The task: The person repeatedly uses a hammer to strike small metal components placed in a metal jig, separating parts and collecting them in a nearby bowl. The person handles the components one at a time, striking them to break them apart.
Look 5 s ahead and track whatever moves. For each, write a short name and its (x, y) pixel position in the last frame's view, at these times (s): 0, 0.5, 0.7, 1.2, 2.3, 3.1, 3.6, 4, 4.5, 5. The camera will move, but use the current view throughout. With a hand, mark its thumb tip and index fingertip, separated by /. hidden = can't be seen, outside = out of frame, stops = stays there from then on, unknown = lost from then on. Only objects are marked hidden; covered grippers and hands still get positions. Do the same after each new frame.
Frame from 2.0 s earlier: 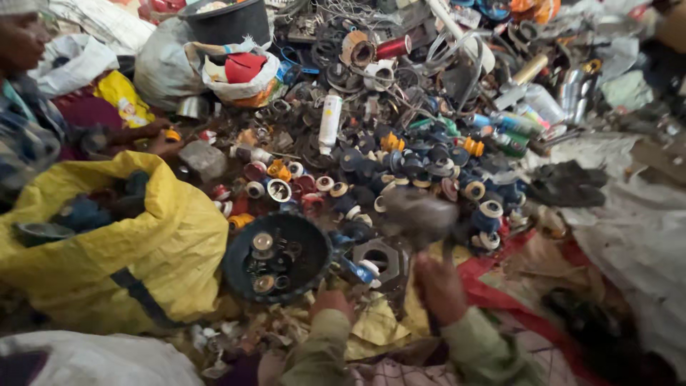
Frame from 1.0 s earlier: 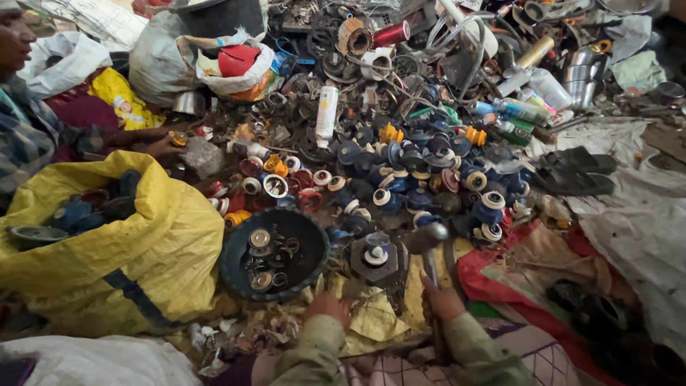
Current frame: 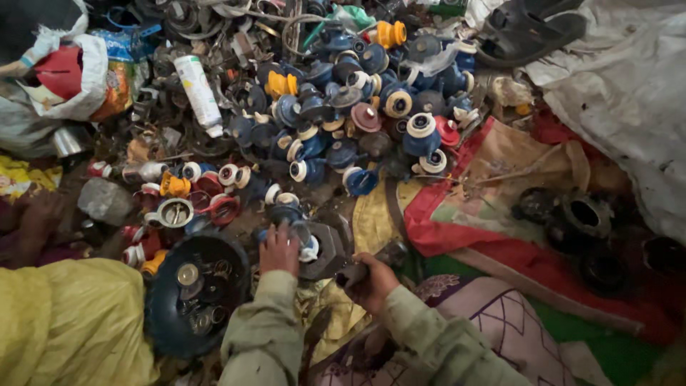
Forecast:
hammer: (370, 268) (365, 268) (329, 257) (314, 271) (310, 265) (335, 251) (329, 244) (338, 239) (344, 231) (357, 251)
blue plastic flask lid: (303, 242) (301, 274) (304, 272) (306, 271) (308, 270) (310, 270) (306, 273) (296, 259) (300, 267) (303, 272)
left hand: (294, 249)/(294, 245) (285, 278)/(288, 275) (292, 271)/(294, 275) (315, 280)/(294, 277) (316, 290)/(301, 282) (319, 288)/(299, 284) (315, 291)/(295, 280) (304, 290)/(287, 260) (307, 281)/(289, 267) (307, 286)/(287, 274)
right hand: (357, 257)/(353, 263) (355, 279)/(351, 284) (335, 314)/(335, 307) (318, 307)/(338, 301) (318, 295)/(339, 295) (337, 284)/(355, 293) (333, 274)/(355, 281) (338, 268)/(352, 286) (350, 269)/(360, 278) (345, 276)/(355, 262)

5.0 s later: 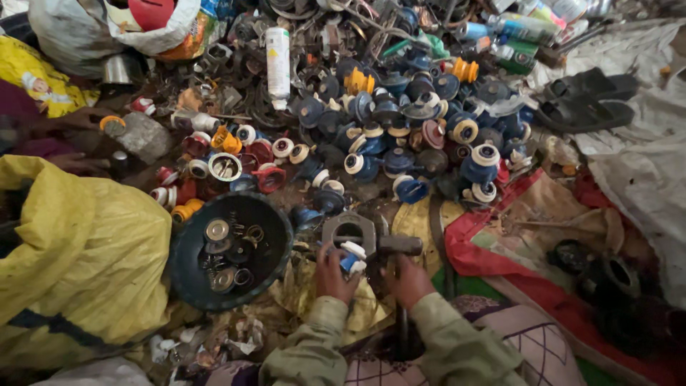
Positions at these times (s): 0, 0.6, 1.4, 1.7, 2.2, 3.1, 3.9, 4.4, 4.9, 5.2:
hammer: (400, 253) (405, 299) (405, 299) (405, 299) (405, 299) (405, 299) (401, 251) (398, 274) (388, 262) (416, 249)
red-handled pliers: hidden (337, 323) (329, 323) (331, 315) (356, 318) (359, 316) (323, 290) stops
blue plastic flask lid: (350, 258) (389, 265) (388, 263) (386, 269) (393, 270) (388, 274) (337, 257) (341, 256) stops
left hand: (358, 271)/(344, 255) (331, 308)/(316, 296) (333, 328)/(318, 328) (328, 351)/(331, 324) (346, 359)/(352, 334) (371, 358)/(362, 343) (336, 318)/(316, 311) (338, 315)/(321, 309) (335, 316)/(321, 318) (334, 323)/(319, 320)
right hand: (386, 273)/(395, 263) (401, 242)/(383, 250) (406, 238)/(387, 245) (406, 245)/(390, 245) (418, 239)/(396, 244) (409, 250)/(401, 244) (393, 269)/(408, 268) (388, 286)/(391, 285) (389, 279)/(390, 292) (380, 269)/(395, 277)

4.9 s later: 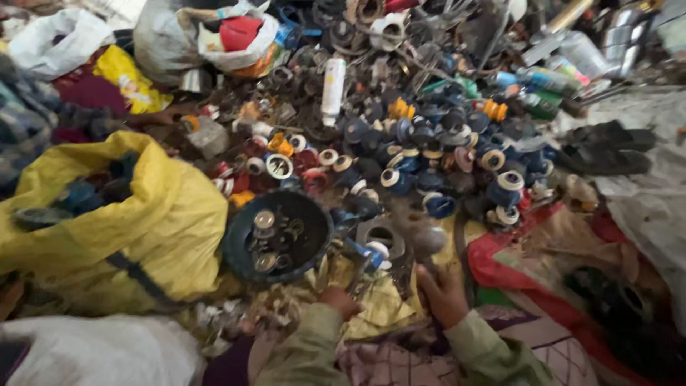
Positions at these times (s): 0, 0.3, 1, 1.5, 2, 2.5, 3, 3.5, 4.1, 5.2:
hammer: (424, 242) (447, 237) (534, 194) (412, 253) (409, 244) (437, 272) (448, 301) (448, 301) (443, 284) (376, 261)
red-handled pliers: (354, 283) (355, 284) (351, 287) (352, 288) (353, 286) (356, 292) (385, 305) (384, 298) (356, 282) (345, 276)
blue plastic flask lid: (372, 256) (374, 261) (373, 257) (370, 260) (371, 258) (369, 261) (412, 272) (411, 271) (373, 260) (360, 254)
left hand: (361, 308)/(348, 310) (360, 315)/(346, 312) (357, 315)/(345, 311) (354, 319)/(342, 312) (355, 322)/(344, 315) (350, 330)/(341, 320) (376, 333)/(366, 333) (386, 325)/(369, 321) (361, 309)/(348, 309) (353, 312)/(344, 302)
right hand: (419, 269)/(417, 283) (410, 263)/(421, 274) (449, 248)/(444, 256) (413, 265)/(408, 276) (401, 254)/(414, 269) (418, 292)/(431, 301) (438, 254)/(425, 252) (423, 259)/(416, 259) (425, 304)/(440, 290) (396, 289)/(408, 283)

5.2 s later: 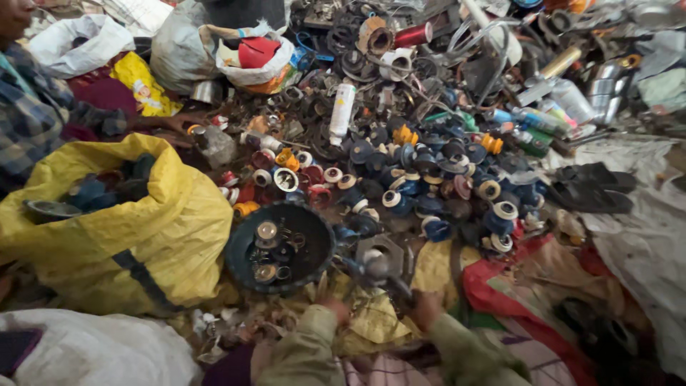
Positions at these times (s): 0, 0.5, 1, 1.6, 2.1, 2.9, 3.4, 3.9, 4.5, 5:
hammer: (384, 272) (478, 243) (462, 288) (459, 288) (410, 302) stops
red-handled pliers: (346, 289) (353, 293) (335, 296) (335, 290) (323, 300) (333, 318) (333, 320) (333, 325) stops
blue plastic flask lid: (362, 268) (372, 270) (350, 271) (361, 265) (338, 271) (344, 297) (341, 302) stops
white plastic ring: hidden (386, 255) (386, 255) (386, 255) (386, 255) (386, 255) (381, 259) (396, 264) (382, 270) (367, 276)
small metal ring: hidden hidden hidden hidden hidden (396, 277) (288, 260) stops
left hand: (354, 325)/(345, 315) (358, 315)/(340, 306) (332, 313)/(326, 305) (342, 317)/(329, 289) (328, 328)/(314, 307) (325, 334)/(316, 330) (328, 334)/(319, 329) (330, 339)/(317, 330) (327, 339)/(319, 329) (327, 336)/(322, 325)
right hand: (398, 303)/(409, 298) (458, 275)/(454, 292) (428, 292)/(427, 299) (413, 325)/(418, 321) (367, 301)/(362, 291) (385, 273)/(390, 270) (383, 264)/(390, 244) (397, 271)/(410, 269) (387, 360)/(386, 351) (365, 280)/(370, 263)

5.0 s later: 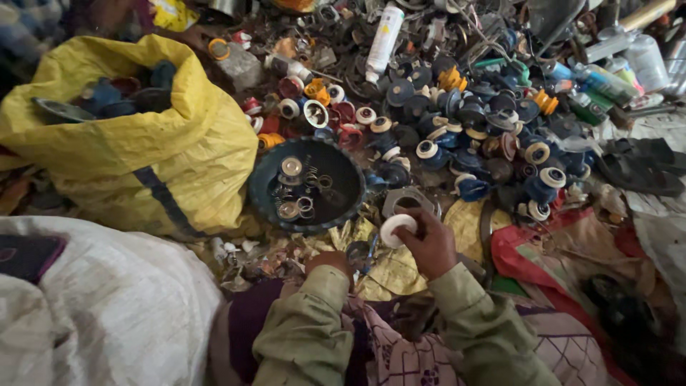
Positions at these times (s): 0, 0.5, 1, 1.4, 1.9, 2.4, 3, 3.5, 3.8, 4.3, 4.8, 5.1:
hammer: (472, 270) (472, 270) (472, 270) (472, 270) (472, 270) (472, 270) (491, 258) (485, 260) (479, 261) (488, 258) (499, 196) (417, 219)
red-handled pliers: (352, 274) (358, 277) (343, 258) (347, 255) (353, 240) (370, 253) (377, 256) (378, 253) (379, 245) (372, 244) (374, 244) (368, 252)
blue plastic flask lid: (361, 254) (367, 254) (361, 250) (360, 250) (378, 224) (387, 231) (381, 235) (383, 232) (383, 222) (379, 222) (380, 218) (370, 230)
white plastic ring: (399, 231) (414, 261) (439, 281) outside hidden hidden hidden hidden hidden hidden hidden hidden
left hand: (346, 283)/(340, 271) (348, 284)/(338, 271) (342, 283)/(329, 271) (345, 282)/(335, 270) (347, 264)/(340, 255) (379, 266)/(377, 270) (388, 269)/(386, 270) (385, 259)/(385, 273) (386, 254)/(385, 255) (379, 258)/(383, 260) (385, 263)/(390, 268) (382, 263)/(386, 269)
right hand: (397, 235)/(403, 217) (421, 267)/(418, 261) (446, 279)/(441, 267) outside (561, 290)/(547, 287) (467, 233)/(463, 228) (431, 254)/(430, 255) (436, 262)/(443, 245) (429, 270)/(447, 264) (453, 243)/(446, 248) (447, 250)/(460, 221) (403, 246)/(413, 243)

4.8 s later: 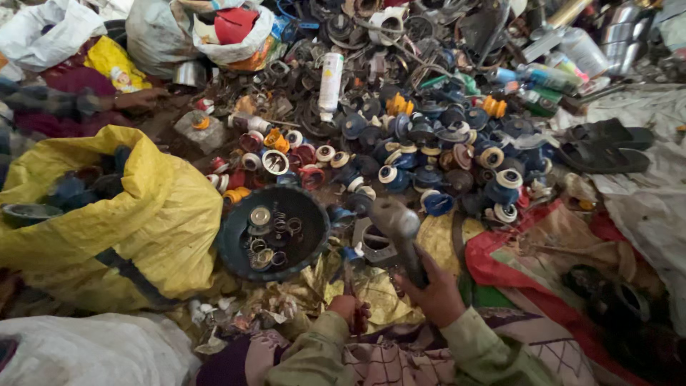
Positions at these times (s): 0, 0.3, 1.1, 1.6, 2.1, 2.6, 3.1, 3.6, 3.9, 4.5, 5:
hammer: (400, 234) (358, 260) (359, 266) (379, 235) (388, 242) (423, 243) (416, 237) (363, 257) (393, 234) (434, 300) (431, 310)
red-handled pliers: (348, 283) (344, 293) (350, 289) (347, 283) (342, 277) (346, 283) (350, 282) (350, 280) (355, 283) (338, 275) (117, 231)
blue plastic flask lid: (350, 255) (342, 269) (346, 262) (348, 258) (345, 254) (348, 256) (348, 254) (351, 257) (353, 258) (337, 229) (7, 200)
left hand: (362, 301)/(368, 306) (359, 301)/(363, 307) (360, 302)/(363, 306) (360, 303)/(364, 305) (359, 298)/(362, 305) (360, 298)/(362, 300) (367, 296)/(370, 301) (365, 300)/(369, 304) (372, 298)/(374, 303) (355, 307)/(348, 284) (190, 257)/(195, 255)
right hand: (401, 283)/(413, 250) (370, 282)/(382, 276) (371, 292)/(384, 288) (380, 270)/(386, 261) (392, 277)/(403, 281) (414, 273)/(421, 287) (409, 269)/(411, 271) (377, 286)/(401, 270) (399, 268)/(402, 266) (414, 300)/(413, 303) (408, 299)/(408, 298)

